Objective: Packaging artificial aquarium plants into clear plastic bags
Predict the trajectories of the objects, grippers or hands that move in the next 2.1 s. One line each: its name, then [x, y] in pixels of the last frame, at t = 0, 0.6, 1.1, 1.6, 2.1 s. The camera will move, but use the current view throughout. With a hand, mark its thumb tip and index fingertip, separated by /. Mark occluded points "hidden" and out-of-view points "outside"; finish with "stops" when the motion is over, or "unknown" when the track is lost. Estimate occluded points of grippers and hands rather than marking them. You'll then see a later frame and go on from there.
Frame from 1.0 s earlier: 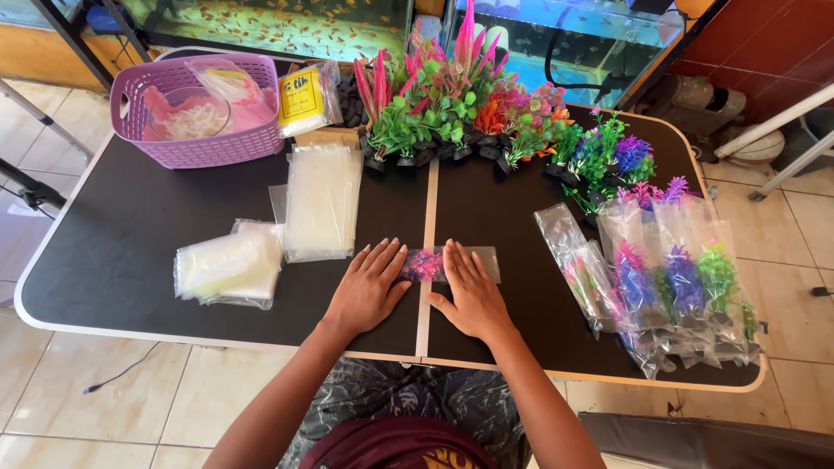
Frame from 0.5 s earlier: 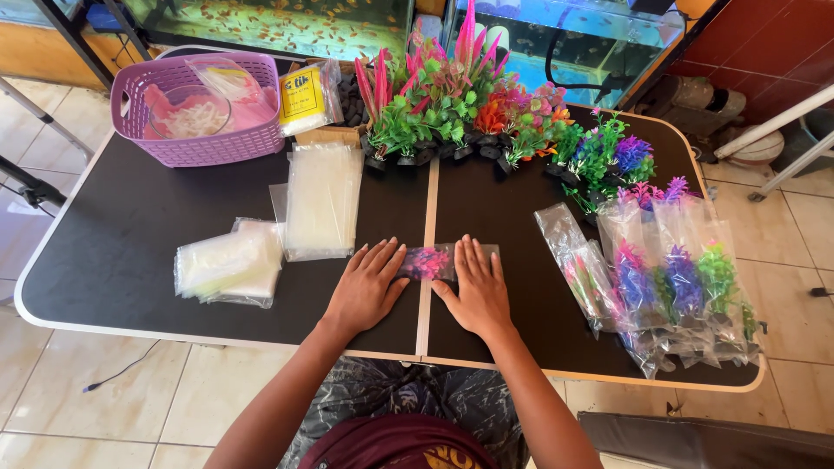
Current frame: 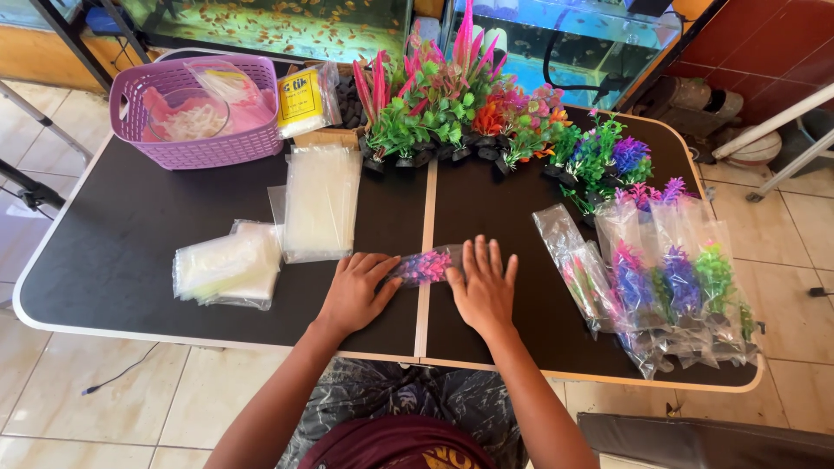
pink and purple artificial plant in clear plastic bag: [429, 266] [408, 268] [417, 254] stops
left hand: [399, 282]/[399, 259] [393, 309]/[383, 261] [431, 261]/[414, 250] [399, 241]/[409, 241] [380, 245]/[389, 238]
right hand: [449, 269]/[468, 244] [471, 260]/[485, 244] [442, 298]/[451, 272] [438, 304]/[453, 265] [460, 295]/[464, 271]

